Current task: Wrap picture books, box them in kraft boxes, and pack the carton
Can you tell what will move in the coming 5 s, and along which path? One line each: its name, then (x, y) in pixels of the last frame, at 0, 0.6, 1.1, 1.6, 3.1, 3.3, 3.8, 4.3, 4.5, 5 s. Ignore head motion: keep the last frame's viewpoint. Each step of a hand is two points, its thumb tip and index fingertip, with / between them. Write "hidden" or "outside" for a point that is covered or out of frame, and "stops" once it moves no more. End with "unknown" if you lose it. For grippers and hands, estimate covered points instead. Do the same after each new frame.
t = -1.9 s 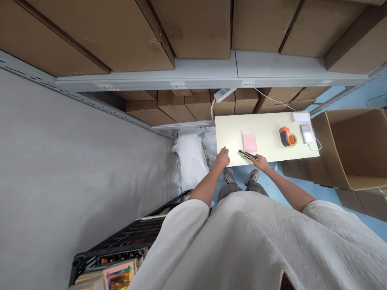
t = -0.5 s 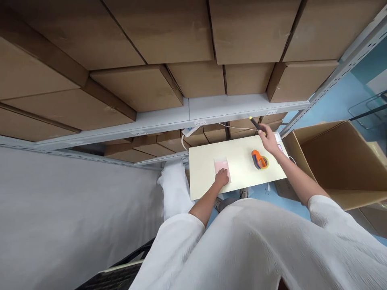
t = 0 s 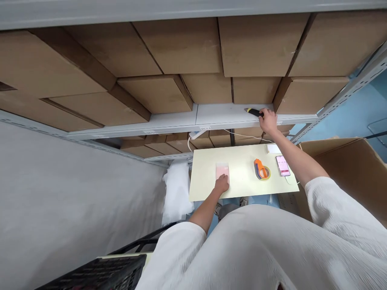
pink wrapped picture book: (223, 173) (223, 173) (224, 176) (213, 178) (201, 162) stops
left hand: (226, 184)/(228, 178) (223, 184)/(224, 176) (226, 186)/(226, 177) (208, 177)/(209, 175) (202, 177)/(204, 169) (202, 178)/(205, 170) (201, 176)/(203, 168) (198, 198)/(195, 187) (194, 217)/(189, 205) outside
right hand: (259, 116)/(258, 112) (237, 166)/(234, 163) (229, 177)/(230, 179) (218, 180)/(219, 179) (210, 166)/(210, 163) (210, 166)/(210, 164) (211, 168)/(210, 167) (204, 183)/(202, 183) (198, 199)/(196, 200) outside

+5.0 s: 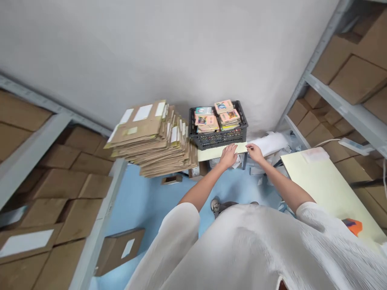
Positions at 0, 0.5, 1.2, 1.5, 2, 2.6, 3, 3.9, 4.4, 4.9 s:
small kraft box with white labels: (138, 122) (138, 122) (152, 123) (151, 122) (148, 116) (215, 112) (281, 141) (330, 185) (320, 187) (318, 186)
left hand: (236, 154)/(239, 145) (165, 146)/(168, 135) (146, 143)/(143, 133) (142, 140)/(142, 131) (132, 138)/(138, 126) (201, 130)/(209, 120) (267, 148)/(276, 145) (310, 178)/(320, 185) (303, 180)/(312, 183) (305, 192)/(311, 192)
right hand: (248, 148)/(245, 147) (186, 141)/(184, 139) (155, 141)/(157, 132) (152, 136)/(154, 128) (153, 132)/(146, 125) (221, 131)/(217, 122) (286, 159)/(283, 149) (321, 199)/(321, 192) (317, 197)/(315, 193) (326, 194)/(331, 191)

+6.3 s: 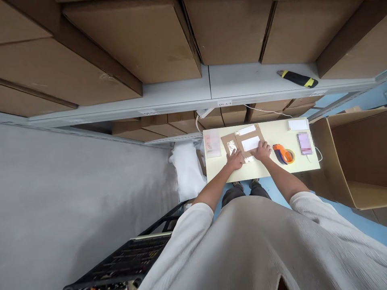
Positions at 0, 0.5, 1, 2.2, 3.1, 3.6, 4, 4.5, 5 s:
small kraft box with white labels: (244, 145) (244, 146) (244, 147) (247, 142) (245, 145) (246, 147) (249, 147) (247, 157) (248, 152)
left hand: (242, 164)/(243, 151) (238, 156)/(237, 147) (238, 152)/(234, 146) (228, 136)/(223, 133) (229, 146)/(228, 135) (235, 149)/(230, 140) (235, 147)/(234, 139) (233, 156)/(232, 147) (239, 154)/(242, 148)
right hand: (250, 151)/(260, 142) (253, 150)/(259, 144) (250, 148)/(257, 144) (269, 133)/(264, 131) (262, 146)/(260, 130) (261, 141)/(257, 138) (263, 149)/(262, 139) (262, 158)/(259, 148) (262, 151)/(257, 142)

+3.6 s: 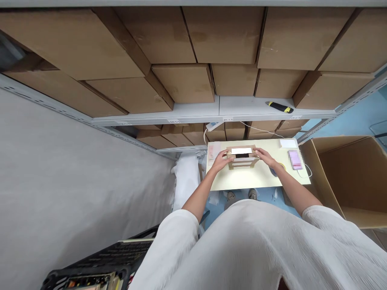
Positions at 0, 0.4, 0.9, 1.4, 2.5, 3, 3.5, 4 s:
small kraft box with white labels: (242, 156) (245, 157) (243, 166) (244, 163) stops
orange and blue tape dispenser: (276, 169) (276, 169) (276, 169) (276, 169) (274, 164) (254, 150) stops
left hand: (233, 157)/(229, 150) (233, 156)/(233, 150) (231, 164)/(231, 157) (236, 163)/(239, 158) (244, 166)/(246, 161) (243, 163)/(247, 160) (237, 164)/(243, 161) (237, 165)/(243, 161)
right hand: (255, 151)/(252, 150) (256, 159)/(256, 151) (256, 167)/(254, 159) (256, 162)/(252, 154) (274, 169)/(274, 168) (261, 151)/(257, 150) (254, 159)/(259, 153) (256, 159)/(262, 152)

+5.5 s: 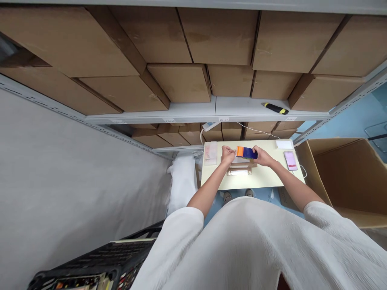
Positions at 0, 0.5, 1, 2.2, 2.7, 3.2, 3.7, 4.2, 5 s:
orange and blue tape dispenser: (247, 153) (244, 152) (244, 151) (243, 151) (243, 151) (245, 153) (265, 153) (275, 157) (261, 157)
right hand: (254, 161)/(255, 153) (251, 159)/(253, 152) (253, 157)/(253, 149) (251, 156)/(252, 150) (249, 157)/(248, 150) (254, 160)/(252, 153) (274, 159)/(271, 153) (284, 161)/(279, 157) (262, 163)/(260, 155)

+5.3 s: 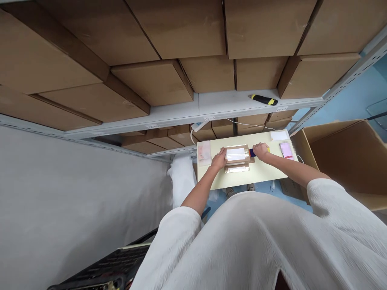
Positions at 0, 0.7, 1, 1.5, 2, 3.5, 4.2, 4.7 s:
orange and blue tape dispenser: (255, 152) (268, 154) (269, 154) stops
left hand: (227, 161)/(227, 148) (226, 161)/(227, 148) (227, 161)/(226, 149) (227, 161)/(223, 148) (228, 153)/(221, 144) (221, 157)/(217, 150) (229, 163)/(228, 153) (213, 155)/(215, 151)
right hand: (255, 159)/(253, 151) (269, 152)/(271, 156) (270, 157)/(272, 153) (263, 156)/(263, 154) (247, 152)/(250, 145) (258, 152)/(255, 149) (247, 163)/(244, 146) (247, 162)/(244, 144)

